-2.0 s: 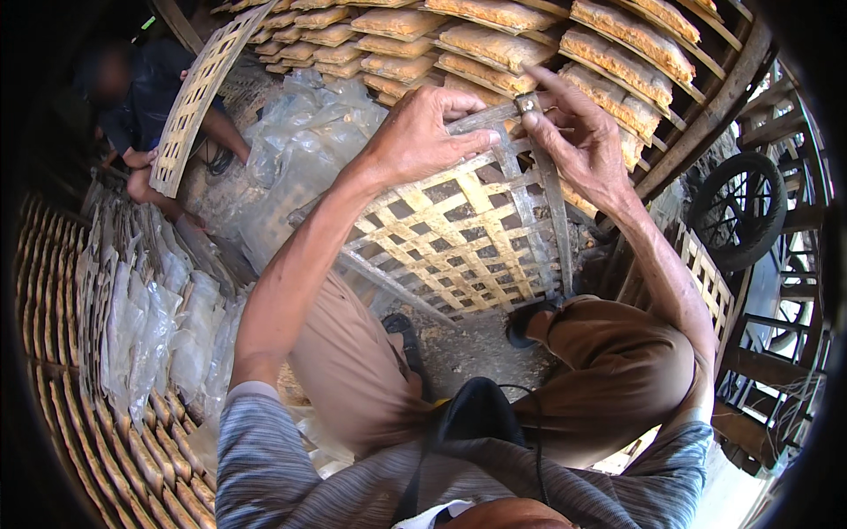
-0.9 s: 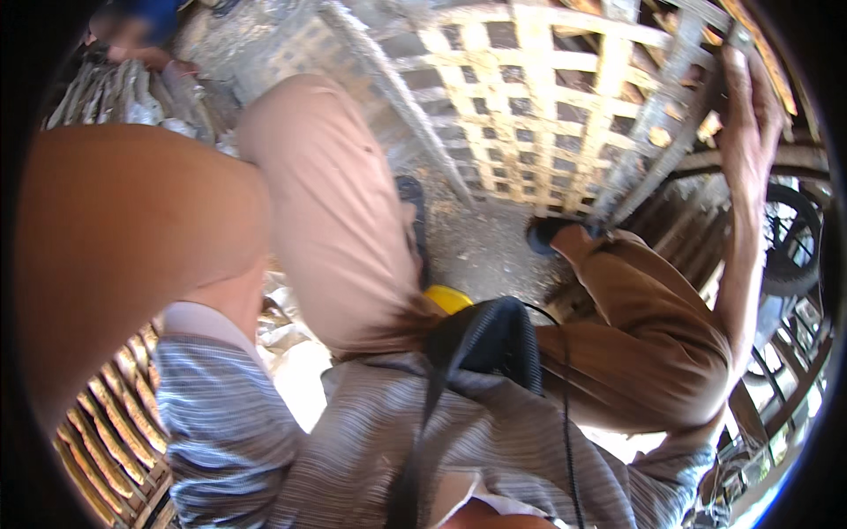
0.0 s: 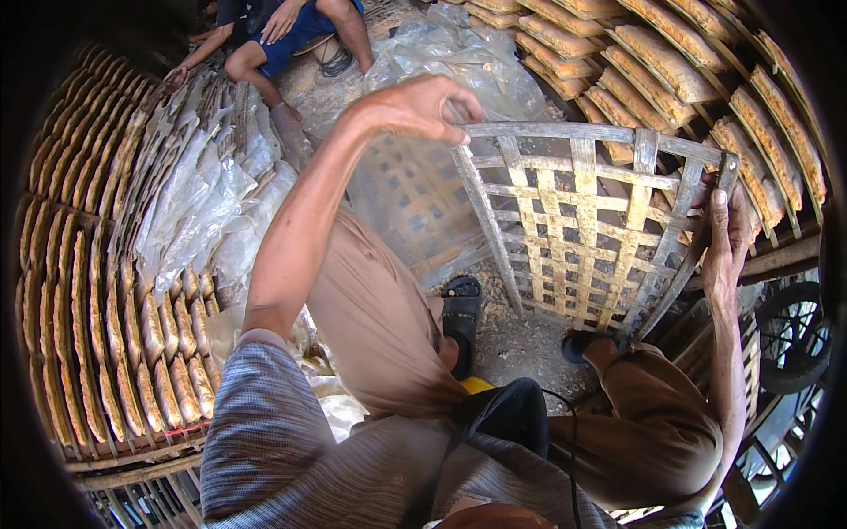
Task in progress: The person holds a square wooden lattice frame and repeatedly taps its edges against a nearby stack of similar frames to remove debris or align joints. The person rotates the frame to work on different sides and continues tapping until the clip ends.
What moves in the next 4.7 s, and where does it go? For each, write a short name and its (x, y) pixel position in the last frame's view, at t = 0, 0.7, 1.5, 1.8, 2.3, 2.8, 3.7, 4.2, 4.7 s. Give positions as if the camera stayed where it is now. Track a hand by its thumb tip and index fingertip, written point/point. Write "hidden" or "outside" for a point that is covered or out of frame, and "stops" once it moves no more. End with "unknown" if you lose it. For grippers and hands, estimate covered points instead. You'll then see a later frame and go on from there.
left hand: (475, 138)/(476, 113) (566, 124)/(540, 123) (552, 122)/(528, 125) (562, 134)/(531, 135) (557, 135)/(528, 140) (555, 134)/(523, 136) (551, 131)/(520, 134) (559, 139)/(528, 135) (557, 139)/(523, 140)
right hand: (719, 193)/(704, 176) (685, 191)/(684, 150) (664, 210)/(671, 190) (667, 202)/(678, 185) (664, 207)/(661, 195) (661, 213)/(659, 186) (662, 220)/(667, 205) (662, 205)/(675, 197) (660, 210)/(672, 193)

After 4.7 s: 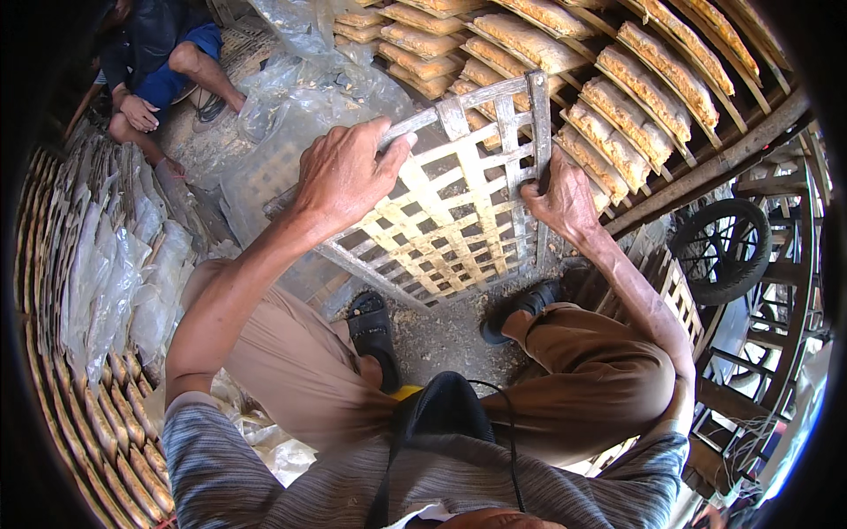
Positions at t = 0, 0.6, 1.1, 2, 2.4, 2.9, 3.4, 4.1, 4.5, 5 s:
left hand: (407, 139)/(377, 149) (399, 139)/(371, 154) (398, 140)/(372, 145) (383, 135)/(373, 134) (386, 135)/(372, 135) (383, 136)/(370, 134) (392, 138)/(377, 138) (384, 136)/(371, 135) (390, 137)/(370, 142) (383, 138)/(363, 145)
right hand: (533, 178)/(543, 159) (529, 173)/(537, 143) (524, 175)/(527, 161) (528, 209)/(518, 186) (527, 203)/(520, 182) (537, 222)/(523, 195) (549, 226)/(526, 210) (533, 214)/(542, 196) (525, 211)/(527, 199) (535, 234)/(523, 222)

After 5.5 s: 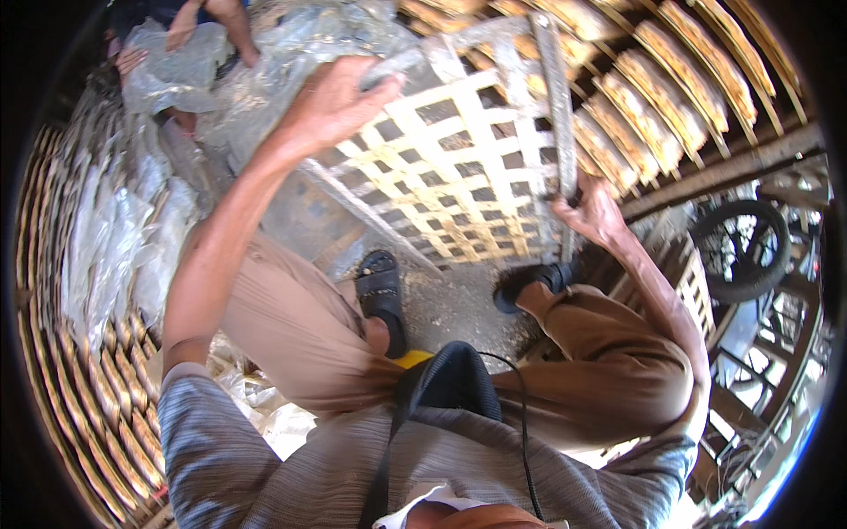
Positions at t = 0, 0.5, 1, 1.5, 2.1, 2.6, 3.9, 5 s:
woven bamboo lattice frame: (457, 169) (455, 167) (450, 163) (446, 169) (451, 165) (448, 166) (431, 169) (463, 181)
left hand: (401, 85)/(382, 95) (407, 88)/(390, 86) (388, 79)/(370, 84) (389, 78)/(372, 84) (389, 78)/(375, 85) (389, 77)/(381, 83) (364, 48)/(335, 12) (450, 84)/(433, 56)
right hand: (562, 200)/(560, 182) (556, 185)/(556, 158) (555, 181)/(547, 163) (549, 197)/(540, 164) (555, 176)/(549, 168) (555, 183)/(552, 172) (547, 172)/(541, 161) (558, 159)/(536, 134)

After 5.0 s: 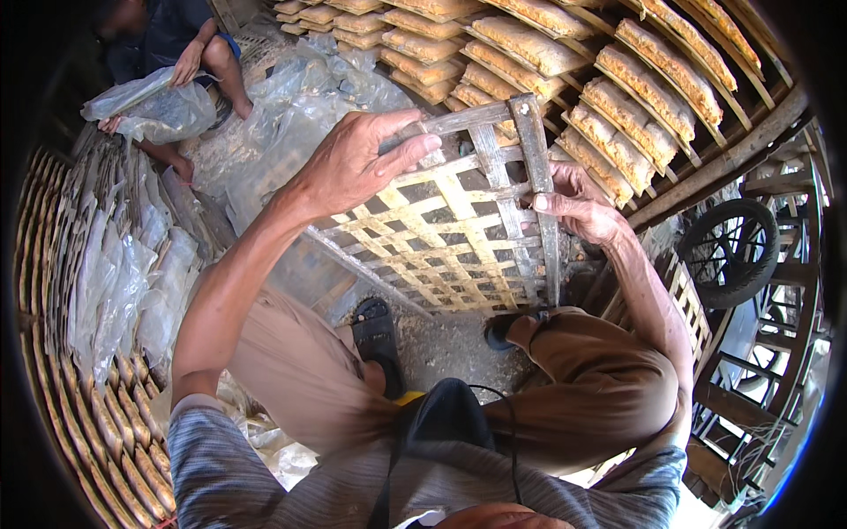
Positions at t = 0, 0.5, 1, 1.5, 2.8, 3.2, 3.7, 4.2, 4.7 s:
woven bamboo lattice frame: (447, 231) (442, 230) (436, 225) (426, 219) stops
left hand: (431, 147)/(415, 116) (420, 133)/(419, 137) (410, 121)/(407, 132) (409, 119)/(406, 127) (405, 124)/(400, 125) (395, 126)/(390, 125) (404, 127)/(396, 125) (400, 123)/(392, 140) (395, 120)/(385, 137)
right hand: (530, 204)/(510, 182) (532, 216)/(515, 197) (521, 243)/(515, 219) (536, 234)/(526, 215) (530, 243)/(521, 231) (515, 234)/(511, 220) (514, 228)/(511, 220) (521, 243)/(511, 218) (518, 258)/(516, 244)

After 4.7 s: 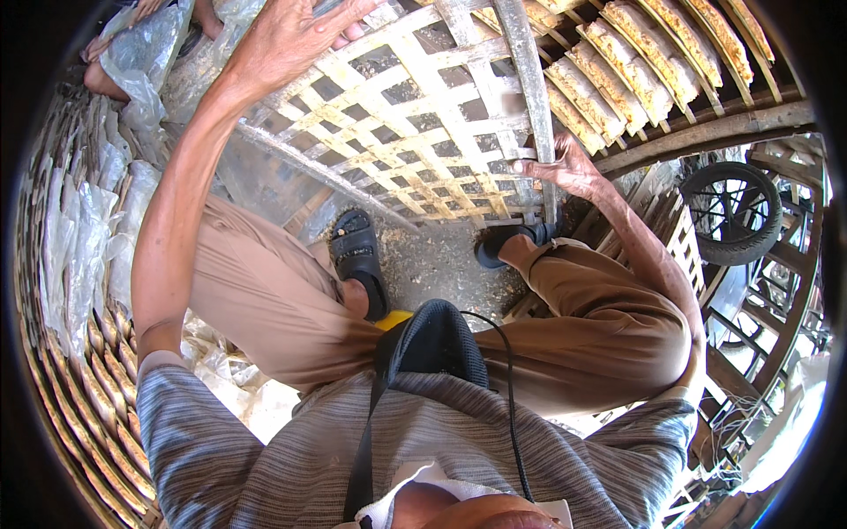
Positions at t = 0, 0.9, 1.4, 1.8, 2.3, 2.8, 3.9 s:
left hand: outside/(361, 21) outside/(369, 11) outside/(345, 18) outside/(335, 21) outside/(341, 13) (372, 0)/(365, 8) (371, 2)/(359, 9)
right hand: (517, 171)/(515, 155) (532, 152)/(525, 133) (527, 179)/(519, 165) (530, 192)/(527, 179) (532, 182)/(534, 169) (508, 139)/(509, 133) (507, 135)/(508, 127)

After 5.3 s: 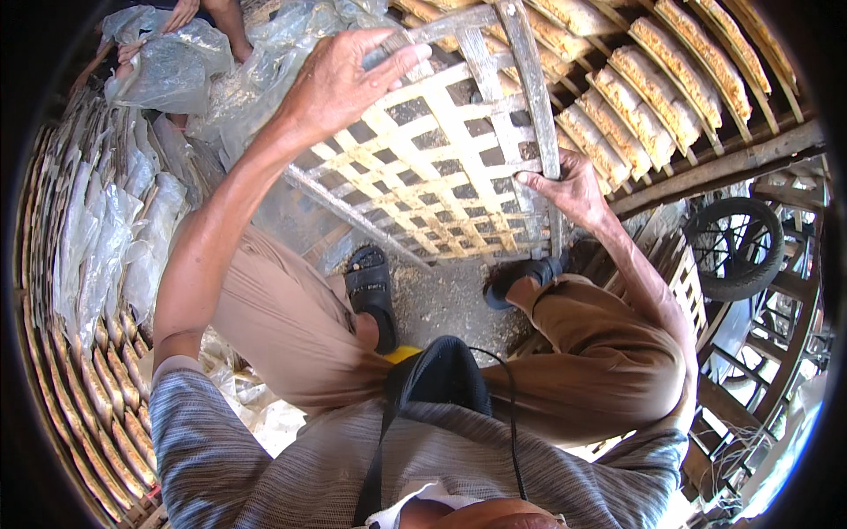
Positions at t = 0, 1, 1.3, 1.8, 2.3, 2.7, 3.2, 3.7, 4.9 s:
woven bamboo lattice frame: (439, 161) (424, 159) (425, 161) (425, 163) (423, 154) (457, 116) outside (251, 12) (171, 50)
left hand: (420, 61)/(409, 61) (401, 50)/(388, 57) (403, 51)/(389, 54) (369, 44)/(359, 55) (375, 42)/(365, 57) outside (180, 153)/(210, 147) (157, 161)/(179, 162) (70, 219)/(83, 214)
right hand: (523, 177)/(520, 160) (531, 161)/(532, 145) (533, 199)/(545, 196) (544, 202)/(545, 194) (538, 202)/(551, 187) (616, 132)/(604, 143) unknown

